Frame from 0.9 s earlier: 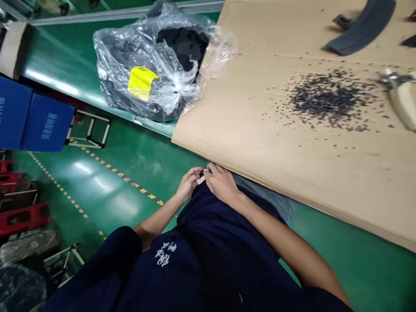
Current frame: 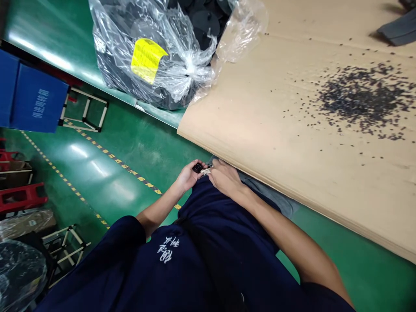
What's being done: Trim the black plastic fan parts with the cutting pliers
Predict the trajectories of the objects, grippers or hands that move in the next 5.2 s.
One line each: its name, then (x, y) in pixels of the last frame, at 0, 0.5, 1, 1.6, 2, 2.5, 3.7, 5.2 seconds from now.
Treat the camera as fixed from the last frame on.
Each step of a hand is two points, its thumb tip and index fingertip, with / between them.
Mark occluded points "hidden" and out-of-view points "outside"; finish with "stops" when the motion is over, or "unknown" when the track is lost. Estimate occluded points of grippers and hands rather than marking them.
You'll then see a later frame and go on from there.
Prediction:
small black earbud case: (198, 167) (204, 170) (214, 173) (237, 190) (242, 193) (243, 193) (238, 210) (240, 208)
left hand: (200, 157)/(200, 162) (217, 159)/(214, 158) (218, 174)/(210, 161) (237, 189)/(236, 182) (241, 187)/(238, 186) (244, 200)/(243, 182) (241, 209)/(237, 205) (240, 214)/(240, 200)
right hand: (210, 172)/(210, 173) (207, 181)/(207, 178) (209, 176)/(209, 158) (231, 198)/(237, 177) (234, 203)/(240, 181) (245, 201)/(243, 186) (237, 219)/(242, 216) (242, 213)/(241, 213)

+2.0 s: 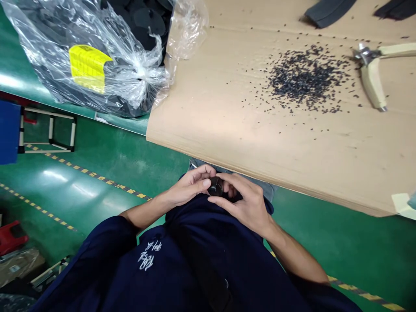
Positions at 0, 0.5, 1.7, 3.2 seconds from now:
small black earbud case: (216, 185) (217, 185) (218, 202) (219, 200)
left hand: (211, 181)/(213, 179) (217, 192)/(216, 175) (219, 200)/(218, 196) (219, 205)/(219, 192)
right hand: (210, 196)/(213, 174) (221, 192)/(215, 179) (218, 211)/(222, 206) (222, 204)/(221, 204)

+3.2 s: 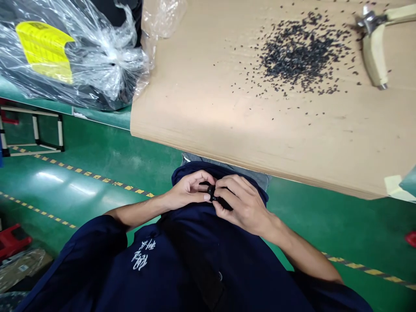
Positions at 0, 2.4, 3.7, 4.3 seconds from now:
small black earbud case: (213, 192) (199, 179) (206, 175) (203, 173)
left hand: (212, 198)/(212, 185) (189, 159)/(213, 169) (204, 167)/(209, 161) (206, 169)/(210, 165)
right hand: (215, 196)/(214, 196) (235, 196)/(236, 191) (210, 189)/(216, 171) (257, 164)/(260, 152)

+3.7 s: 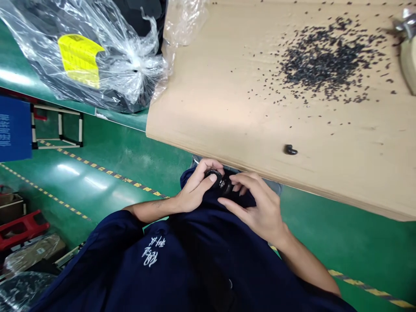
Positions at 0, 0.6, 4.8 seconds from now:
right hand: (220, 196)/(227, 179) (271, 174)/(276, 163) unknown

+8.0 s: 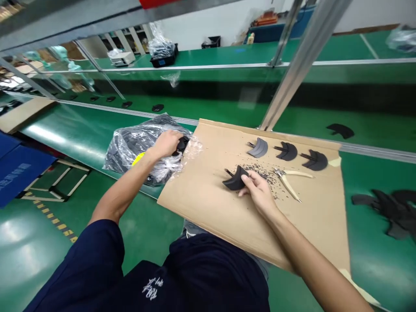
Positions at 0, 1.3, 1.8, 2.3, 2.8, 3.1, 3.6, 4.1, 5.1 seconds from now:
black curved fan part with stem: (237, 179) (248, 194) (251, 198) (250, 202) (251, 199) (249, 201) (247, 202) (248, 205) (240, 214)
black flat plastic disc: hidden (245, 182) (245, 180) (244, 181) (243, 179) (242, 180) (241, 183) (240, 185) (234, 190)
left hand: (179, 143)/(183, 141) (236, 183)/(247, 185) (243, 191)/(248, 182) (243, 186)/(249, 170) (242, 183)/(244, 168) (242, 185)/(248, 168) (242, 186)/(248, 173) (244, 188)/(251, 173) (244, 193)/(248, 185)
right hand: (240, 174)/(240, 178) (255, 180)/(250, 179) (251, 181)/(253, 186) (248, 184)/(253, 187) (251, 182)/(253, 185) (248, 183)/(252, 187) (247, 184)/(250, 189) (246, 188)/(249, 188) (242, 196)/(244, 196)

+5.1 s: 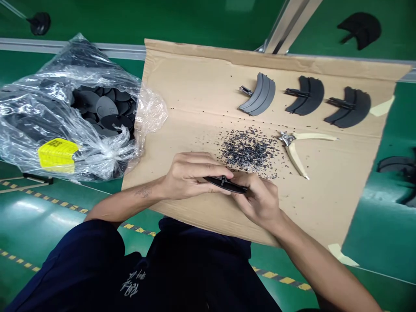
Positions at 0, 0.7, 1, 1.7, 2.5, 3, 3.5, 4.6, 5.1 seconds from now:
black curved fan part with stem: (231, 185) (233, 188) (222, 193) (227, 179) (217, 165) (222, 159) (228, 164) (224, 172) (215, 148)
black flat plastic disc: (217, 181) (216, 189) (209, 195) (216, 180) (208, 165) (212, 158) (216, 163) (213, 170) (205, 149)
cream-handled cutting pliers: (296, 146) (296, 146) (296, 146) (296, 146) (299, 142) (260, 166) (257, 171) (251, 174) (258, 164)
left hand: (231, 190)/(239, 176) (222, 187)/(241, 184) (228, 190)/(230, 186) (226, 192)/(239, 175) (227, 174)/(228, 161) (228, 168)/(233, 154) (229, 172)/(235, 156) (227, 177)/(237, 165) (225, 152)/(225, 139)
right hand: (230, 183)/(232, 187) (227, 187)/(230, 186) (232, 190)/(227, 183) (239, 181)/(239, 171) (294, 150)/(305, 129) (251, 169)/(246, 153) (247, 176)/(251, 152) (248, 180)/(242, 161) (252, 168)/(254, 148)

